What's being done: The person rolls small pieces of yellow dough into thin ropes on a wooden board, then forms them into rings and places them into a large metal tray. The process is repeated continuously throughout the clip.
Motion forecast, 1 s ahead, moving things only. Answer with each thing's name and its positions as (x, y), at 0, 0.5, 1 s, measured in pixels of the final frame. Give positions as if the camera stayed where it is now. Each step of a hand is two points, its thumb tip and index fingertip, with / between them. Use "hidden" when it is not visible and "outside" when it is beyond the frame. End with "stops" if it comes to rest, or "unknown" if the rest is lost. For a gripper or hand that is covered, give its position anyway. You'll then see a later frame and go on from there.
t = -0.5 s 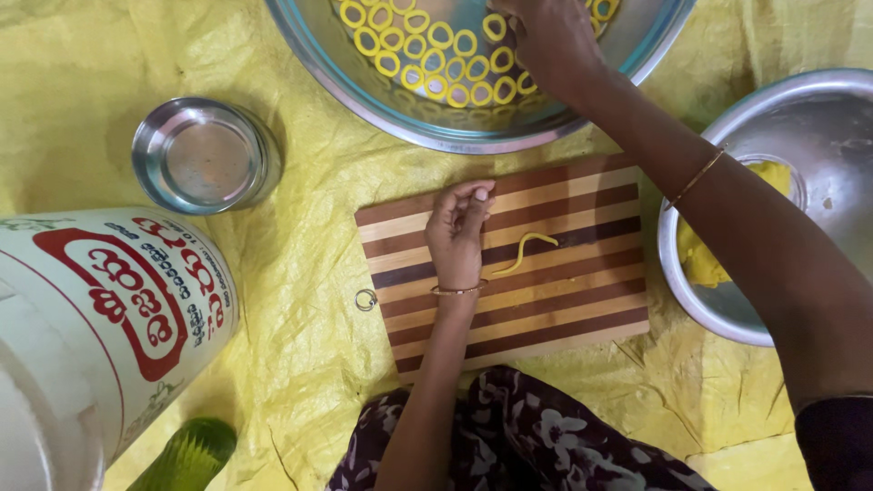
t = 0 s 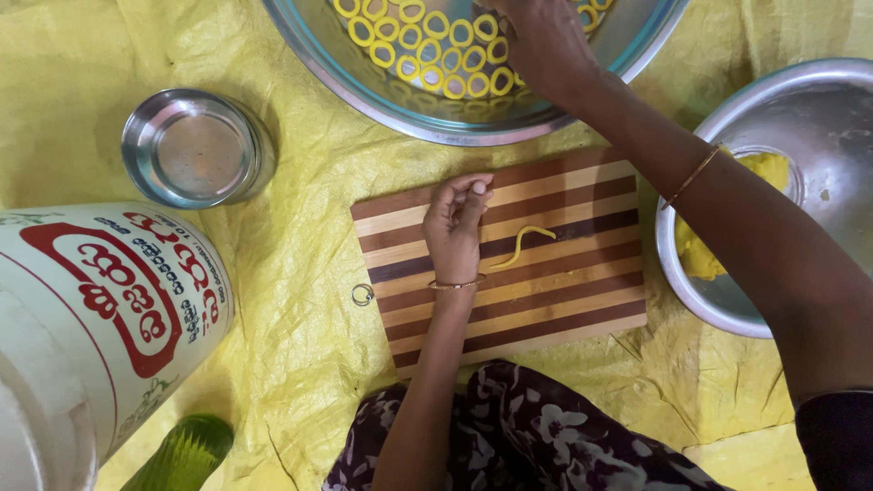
right hand: (510, 24)/outside (522, 36)/(514, 35) (533, 126)/(511, 111)

